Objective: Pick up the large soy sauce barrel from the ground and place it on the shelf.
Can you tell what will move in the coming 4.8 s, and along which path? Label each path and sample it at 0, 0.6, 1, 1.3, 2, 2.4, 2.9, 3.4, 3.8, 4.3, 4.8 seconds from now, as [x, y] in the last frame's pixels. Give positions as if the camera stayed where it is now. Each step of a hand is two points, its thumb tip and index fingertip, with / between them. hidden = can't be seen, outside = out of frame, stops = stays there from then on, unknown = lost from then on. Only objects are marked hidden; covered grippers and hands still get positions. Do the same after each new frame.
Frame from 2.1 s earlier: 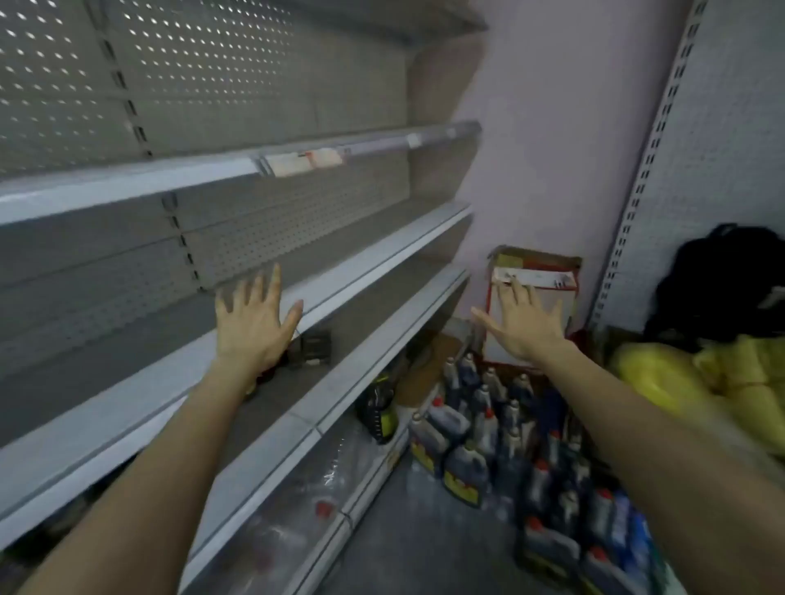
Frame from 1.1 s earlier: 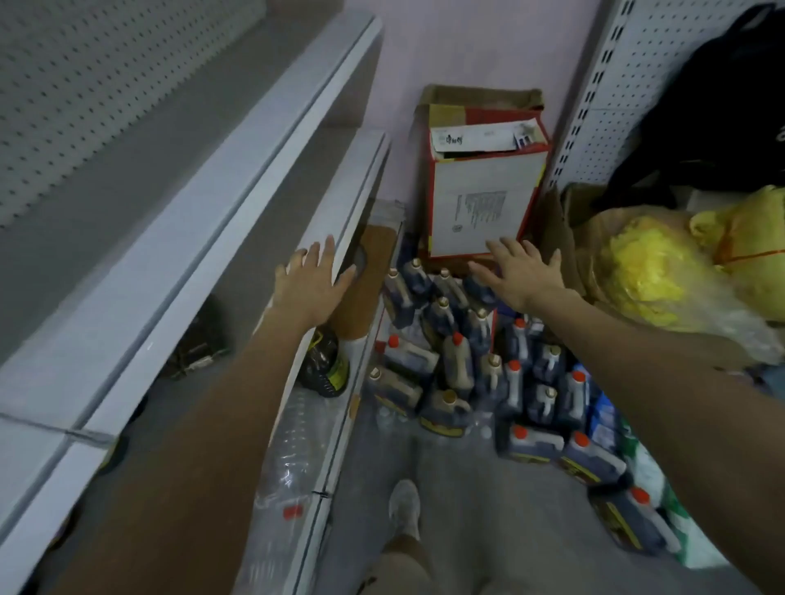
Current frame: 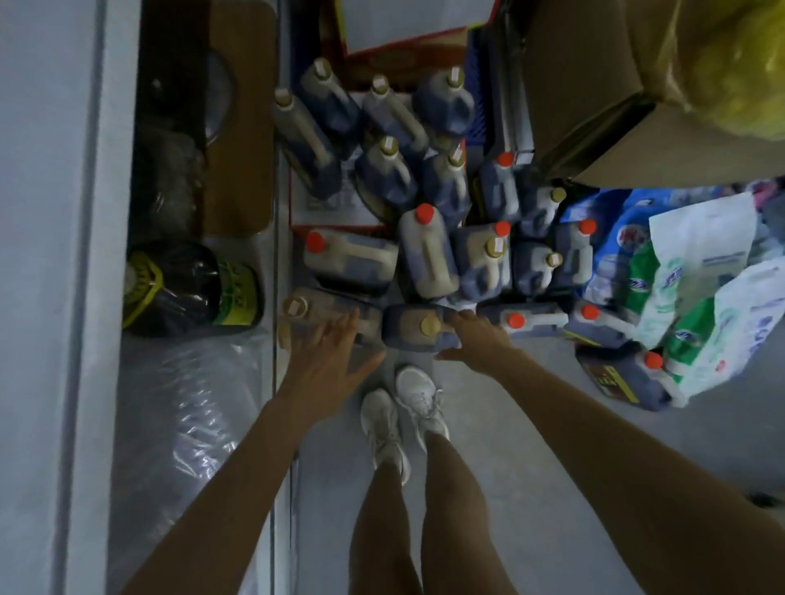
tapered soy sauce jug with gold cap: [420, 328] [432, 340] [451, 271] outside hidden hidden hidden hidden hidden hidden hidden
left hand: [392, 355]/[353, 310] [391, 363]/[349, 293] [469, 357]/[367, 189] [481, 230]/outside unknown
right hand: [436, 355]/[445, 310] [430, 352]/[450, 331] [457, 286]/[512, 271] unknown

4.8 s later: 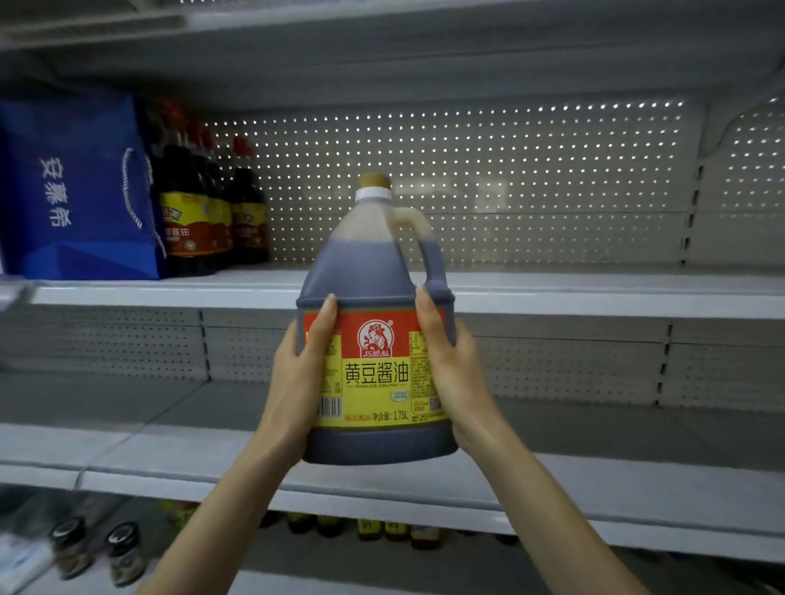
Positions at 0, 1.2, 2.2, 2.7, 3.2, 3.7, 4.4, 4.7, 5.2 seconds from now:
tapered soy sauce jug with gold cap: [377, 334] [260, 220] [295, 221] [301, 222] [307, 221] [311, 221] [311, 221] hidden hidden
left hand: [336, 307]/[351, 310] [157, 198]/[203, 205] [243, 195]/[233, 168] [274, 212]/[258, 178] [272, 217]/[249, 169] [278, 218]/[285, 193] [482, 247]/[487, 205] [668, 306]/[669, 249] outside
right hand: [412, 297]/[398, 317] [202, 192]/[225, 202] [238, 241]/[294, 178] [265, 260]/[296, 182] [262, 262]/[302, 236] [311, 237]/[337, 201] [583, 292]/[657, 239] outside outside

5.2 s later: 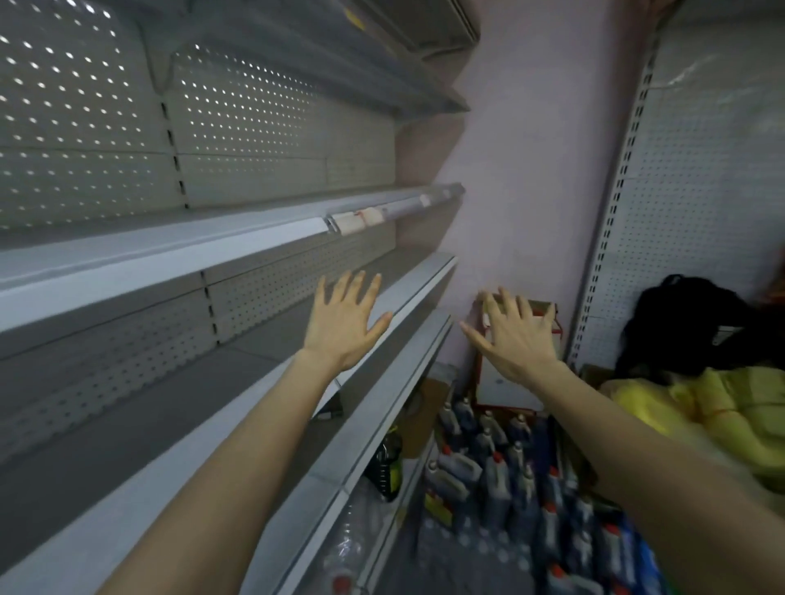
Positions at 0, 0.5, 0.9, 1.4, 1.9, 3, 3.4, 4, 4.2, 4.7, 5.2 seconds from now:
rectangular soy sauce jug with gold cap: [444, 493] [444, 493] [444, 493] [444, 493] [444, 493] [443, 493] [443, 495] [459, 440] [468, 412] [482, 340] [499, 289]
left hand: [389, 308]/[378, 267] [413, 306]/[407, 282] [425, 337]/[419, 319] [444, 342]/[437, 331] [449, 361]/[445, 354] [437, 474]/[432, 459] [440, 477]/[431, 463] [453, 430]/[447, 425] [459, 398]/[453, 391] [477, 322]/[468, 318] [490, 270]/[483, 268]
right hand: [463, 322]/[485, 286] [467, 314]/[490, 291] [483, 345]/[504, 329] [494, 345]/[509, 335] [489, 368]/[501, 362] [442, 480]/[453, 482] [443, 482]/[453, 484] [459, 416]/[466, 415] [471, 387]/[477, 387] [501, 301]/[502, 311] [510, 269]/[509, 281]

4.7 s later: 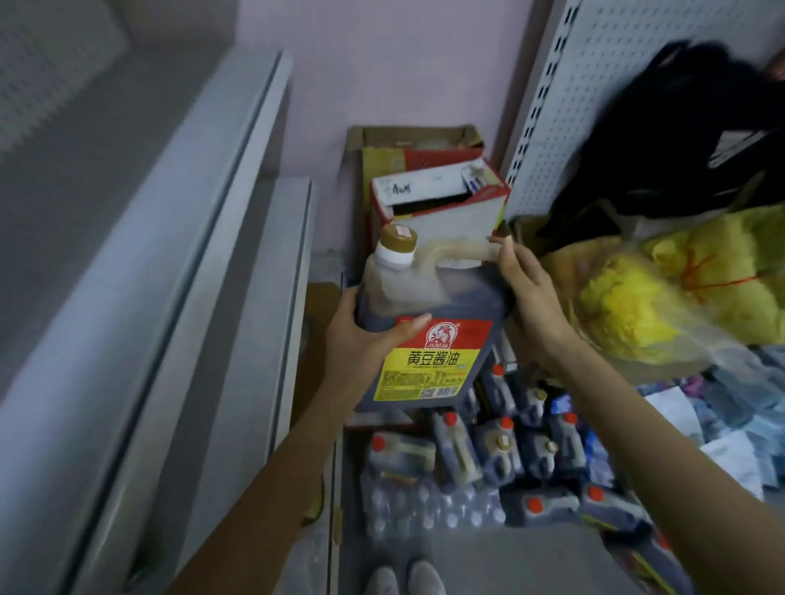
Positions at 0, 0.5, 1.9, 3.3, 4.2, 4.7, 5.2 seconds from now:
rectangular soy sauce jug with gold cap: [432, 323] [505, 200] hidden hidden hidden hidden hidden
left hand: [432, 323]/[392, 289] [512, 164]/[446, 140] unknown
right hand: [496, 240]/[476, 244] [602, 140]/[526, 168] unknown

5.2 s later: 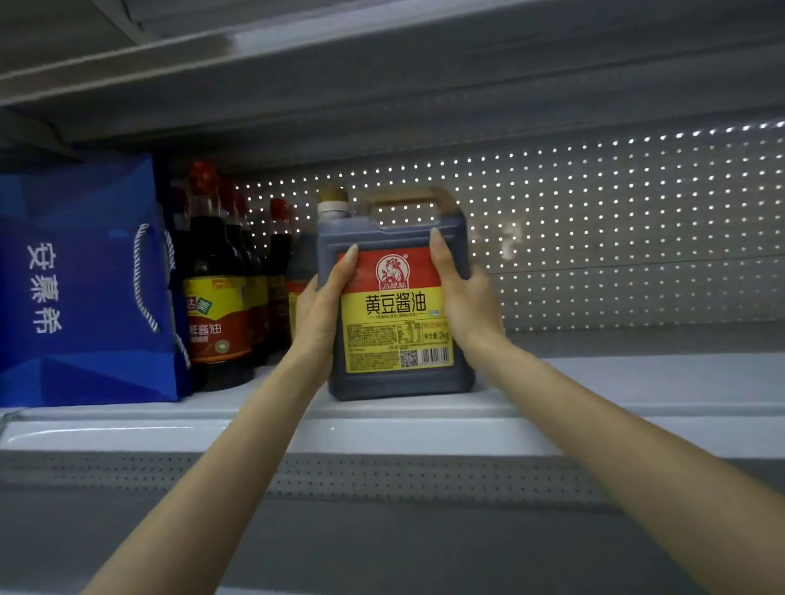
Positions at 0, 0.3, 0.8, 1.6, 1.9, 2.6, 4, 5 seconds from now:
left hand: [364, 255]/[365, 267] [353, 260]/[353, 270] [354, 279]/[323, 261] [531, 361]/[493, 290] [720, 372]/[628, 292] unknown
right hand: [430, 235]/[424, 268] [433, 238]/[431, 279] [418, 272]/[446, 289] [698, 398]/[733, 306] outside unknown

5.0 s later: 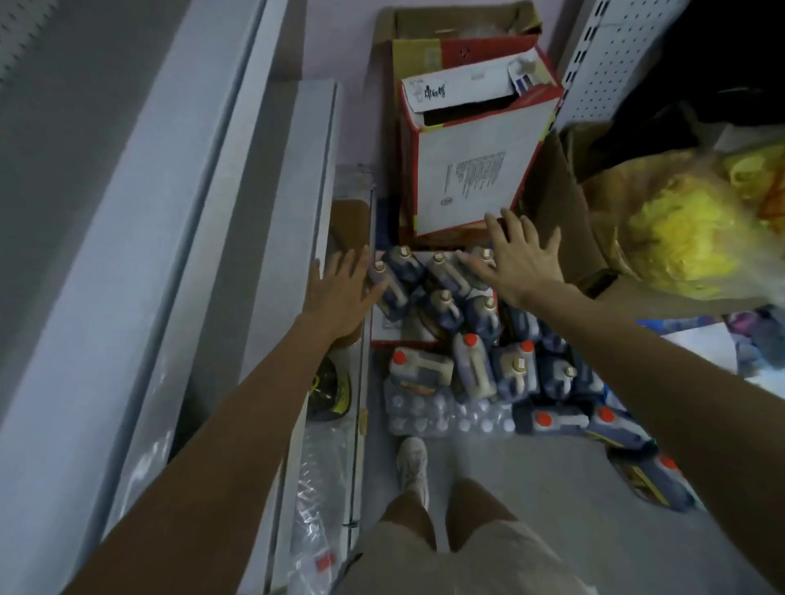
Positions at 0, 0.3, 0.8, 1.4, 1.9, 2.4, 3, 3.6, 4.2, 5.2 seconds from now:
rectangular soy sauce jug with red cap: [421, 369] [421, 369] [421, 369] [415, 368] [408, 362] [415, 296] [454, 176] [437, 97] [508, 3] hidden
left hand: [381, 278]/[363, 242] [390, 303]/[375, 274] [398, 335]/[378, 312] [405, 366]/[379, 344] [392, 380]/[369, 339] [408, 336]/[387, 304] [440, 186]/[405, 162] [411, 70]/[384, 91] outside/[398, 27] unknown
right hand: [462, 252]/[489, 211] [445, 287]/[468, 256] [419, 356]/[433, 339] [414, 376]/[423, 361] [406, 362]/[413, 353] [409, 286]/[419, 265] [465, 39]/[479, 26] [504, 31]/[471, 60] outside unknown

